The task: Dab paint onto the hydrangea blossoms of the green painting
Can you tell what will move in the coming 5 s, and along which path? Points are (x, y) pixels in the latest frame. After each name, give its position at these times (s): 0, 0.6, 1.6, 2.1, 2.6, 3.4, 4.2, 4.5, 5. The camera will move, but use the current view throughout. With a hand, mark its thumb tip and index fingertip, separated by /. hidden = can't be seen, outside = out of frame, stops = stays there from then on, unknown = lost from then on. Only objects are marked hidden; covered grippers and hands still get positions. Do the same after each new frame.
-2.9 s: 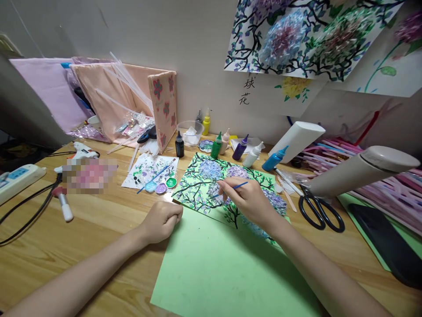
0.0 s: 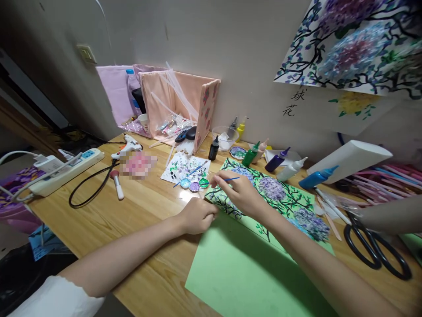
thin blue paintbrush: (222, 180) (336, 233) (323, 273) (326, 272) (325, 270) (325, 270) (268, 207) (222, 183) (219, 184)
right hand: (216, 178)/(214, 188) (332, 225)/(314, 225) (310, 261)/(304, 261) (313, 260)/(306, 261) (313, 259)/(303, 257) (313, 259)/(300, 256) (265, 208)/(249, 206) (222, 179)/(215, 188) (217, 179)/(210, 189)

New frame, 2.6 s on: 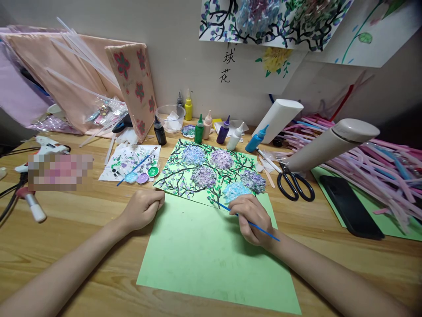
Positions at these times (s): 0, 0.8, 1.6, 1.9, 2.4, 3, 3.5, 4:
thin blue paintbrush: (249, 223) (249, 223) (190, 185) (153, 172) (148, 173) (224, 163) (272, 208) (255, 219)
left hand: (155, 201)/(155, 211) (155, 202)/(155, 211) (156, 208)/(155, 216) (159, 209)/(157, 215) (161, 209)/(158, 216) (158, 208)/(156, 215) (156, 202)/(155, 210) (157, 203)/(155, 211)
right hand: (242, 216)/(233, 218) (242, 216)/(231, 218) (185, 188)/(176, 190) (148, 168)/(150, 179) (142, 170)/(143, 182) (214, 164)/(209, 163) (267, 204)/(258, 203) (246, 215)/(238, 212)

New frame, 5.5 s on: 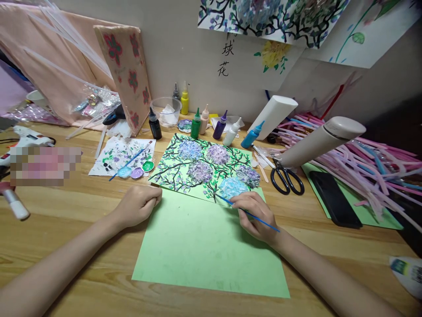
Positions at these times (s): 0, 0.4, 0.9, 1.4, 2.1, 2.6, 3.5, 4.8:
thin blue paintbrush: (247, 213) (247, 217) (201, 193) (147, 169) (150, 168) (150, 167) (227, 177) (254, 213)
left hand: (153, 198)/(150, 207) (152, 199)/(151, 207) (156, 204)/(155, 211) (158, 206)/(158, 211) (156, 203)/(157, 210) (158, 203)/(157, 211) (155, 203)/(153, 210) (154, 198)/(152, 207)
right hand: (241, 210)/(233, 209) (239, 211)/(231, 210) (194, 194)/(180, 195) (138, 172)/(136, 177) (142, 170)/(139, 175) (141, 170)/(140, 176) (218, 176)/(209, 178) (248, 211)/(240, 212)

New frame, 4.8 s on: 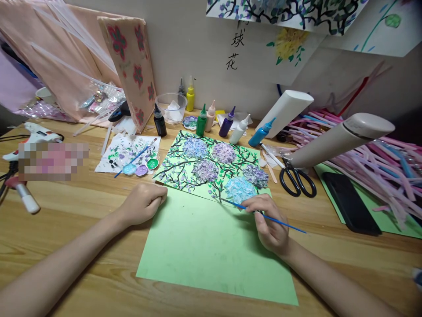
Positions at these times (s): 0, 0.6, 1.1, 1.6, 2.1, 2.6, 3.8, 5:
thin blue paintbrush: (262, 216) (261, 215) (218, 204) (151, 179) (186, 168) (242, 176) (237, 175) (153, 172)
left hand: (158, 196)/(156, 205) (158, 196)/(156, 206) (161, 202)/(159, 210) (162, 206)/(160, 213) (159, 201)/(158, 209) (158, 198)/(156, 206) (158, 197)/(157, 206) (162, 204)/(164, 209)
right hand: (256, 213)/(247, 214) (255, 213)/(246, 214) (211, 203)/(198, 202) (150, 182)/(142, 183) (183, 168)/(175, 173) (235, 174)/(229, 186) (232, 172)/(227, 184) (154, 173)/(145, 176)

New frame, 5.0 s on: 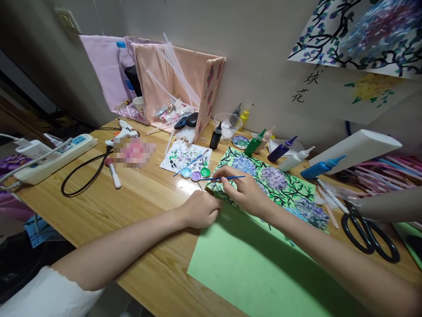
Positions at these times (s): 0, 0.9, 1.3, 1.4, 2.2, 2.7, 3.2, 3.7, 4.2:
thin blue paintbrush: (222, 179) (224, 177) (294, 166) (340, 183) (324, 234) (321, 232) (323, 232) (325, 233) (328, 233)
right hand: (223, 180)/(213, 180) (226, 176)/(218, 177) (292, 166)/(274, 168) (339, 179)/(314, 183) (316, 232)/(307, 229) (315, 230)/(305, 227) (316, 230)/(307, 228) (320, 231)/(310, 229) (323, 230)/(312, 229)

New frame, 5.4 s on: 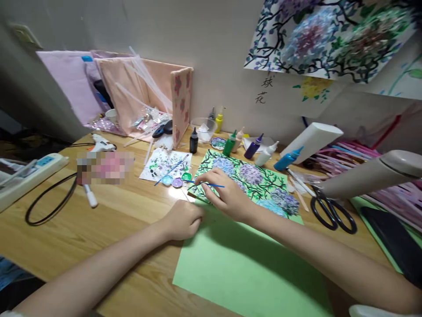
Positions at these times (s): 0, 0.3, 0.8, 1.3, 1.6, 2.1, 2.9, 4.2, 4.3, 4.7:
thin blue paintbrush: (204, 184) (196, 183) (199, 182) (306, 195) (294, 195) (291, 195) (290, 197) (196, 182) (195, 182) (249, 183)
right hand: (205, 185)/(196, 186) (194, 183)/(188, 187) (198, 184)/(190, 184) (305, 189)/(291, 200) (293, 191)/(282, 199) (290, 191)/(280, 199) (288, 192)/(279, 200) (192, 183)/(187, 186) (191, 184)/(187, 186) (246, 180)/(234, 184)

